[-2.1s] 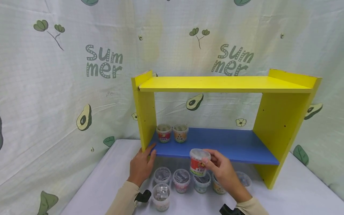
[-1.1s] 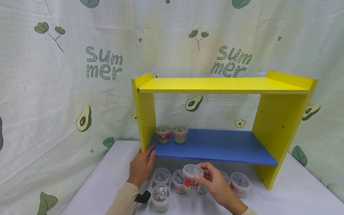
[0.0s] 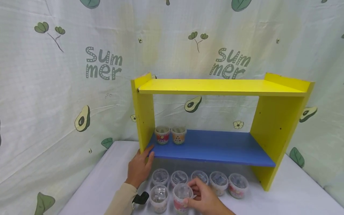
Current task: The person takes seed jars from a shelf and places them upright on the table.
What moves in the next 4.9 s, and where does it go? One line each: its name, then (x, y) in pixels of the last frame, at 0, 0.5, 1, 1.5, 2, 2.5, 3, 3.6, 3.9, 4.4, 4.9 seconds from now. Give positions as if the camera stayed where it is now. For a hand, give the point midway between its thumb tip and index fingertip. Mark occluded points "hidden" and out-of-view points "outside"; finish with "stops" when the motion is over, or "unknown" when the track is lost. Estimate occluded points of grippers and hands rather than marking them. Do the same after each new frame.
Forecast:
right hand: (188, 194) (186, 195) (185, 196) (185, 198) (184, 198) (184, 196) (188, 193) (192, 189) (193, 183) (197, 160) (197, 148)

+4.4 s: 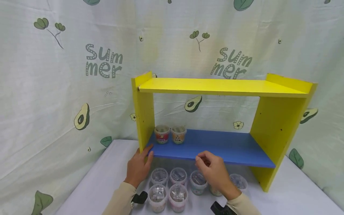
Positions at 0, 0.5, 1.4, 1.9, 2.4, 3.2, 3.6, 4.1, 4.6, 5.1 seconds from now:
clear seed jar with orange label: (178, 135) (178, 135) (178, 135) (178, 135) (178, 135) (179, 135) (181, 137) (186, 139) (192, 143) (197, 147)
right hand: (197, 161) (197, 148) (191, 133) (185, 127) (182, 125) (181, 131) (184, 132) (190, 133) (197, 138) (202, 143)

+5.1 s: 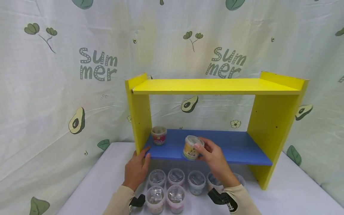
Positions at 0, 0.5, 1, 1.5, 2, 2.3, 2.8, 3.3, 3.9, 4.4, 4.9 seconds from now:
clear seed jar with orange label: (193, 148) (198, 154) (202, 158) (203, 168) (201, 172) (200, 176) (201, 184) (200, 197) (198, 201) stops
right hand: (198, 143) (202, 149) (206, 153) (207, 162) (206, 166) (205, 169) (206, 177) (204, 189) (203, 198) stops

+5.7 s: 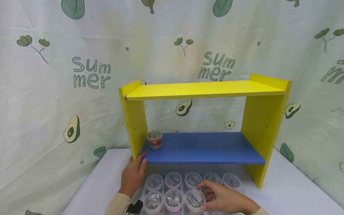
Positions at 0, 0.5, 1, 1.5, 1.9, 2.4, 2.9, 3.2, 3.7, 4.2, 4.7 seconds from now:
right hand: (202, 199) (207, 191) (207, 179) (206, 168) (197, 158) (187, 149) (176, 142) (167, 141) (158, 136) (154, 137) (160, 136)

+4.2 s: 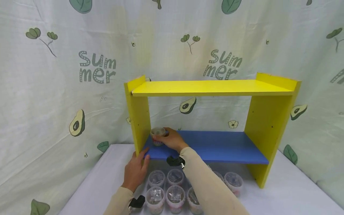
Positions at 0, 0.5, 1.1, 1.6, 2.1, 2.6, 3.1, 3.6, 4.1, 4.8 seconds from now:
clear seed jar with red label: (158, 137) (162, 136) (173, 138) (187, 144) (200, 149) (211, 152) (216, 163) (221, 178) (224, 186) (222, 198)
right hand: (157, 134) (164, 133) (173, 135) (187, 142) (203, 150) (215, 152) (220, 161) (225, 174) (229, 183) (227, 194)

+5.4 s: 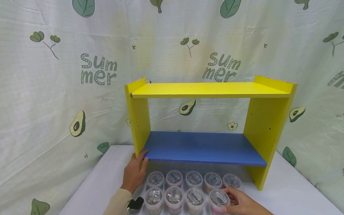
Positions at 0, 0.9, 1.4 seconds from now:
left hand: (147, 157) (142, 161) unknown

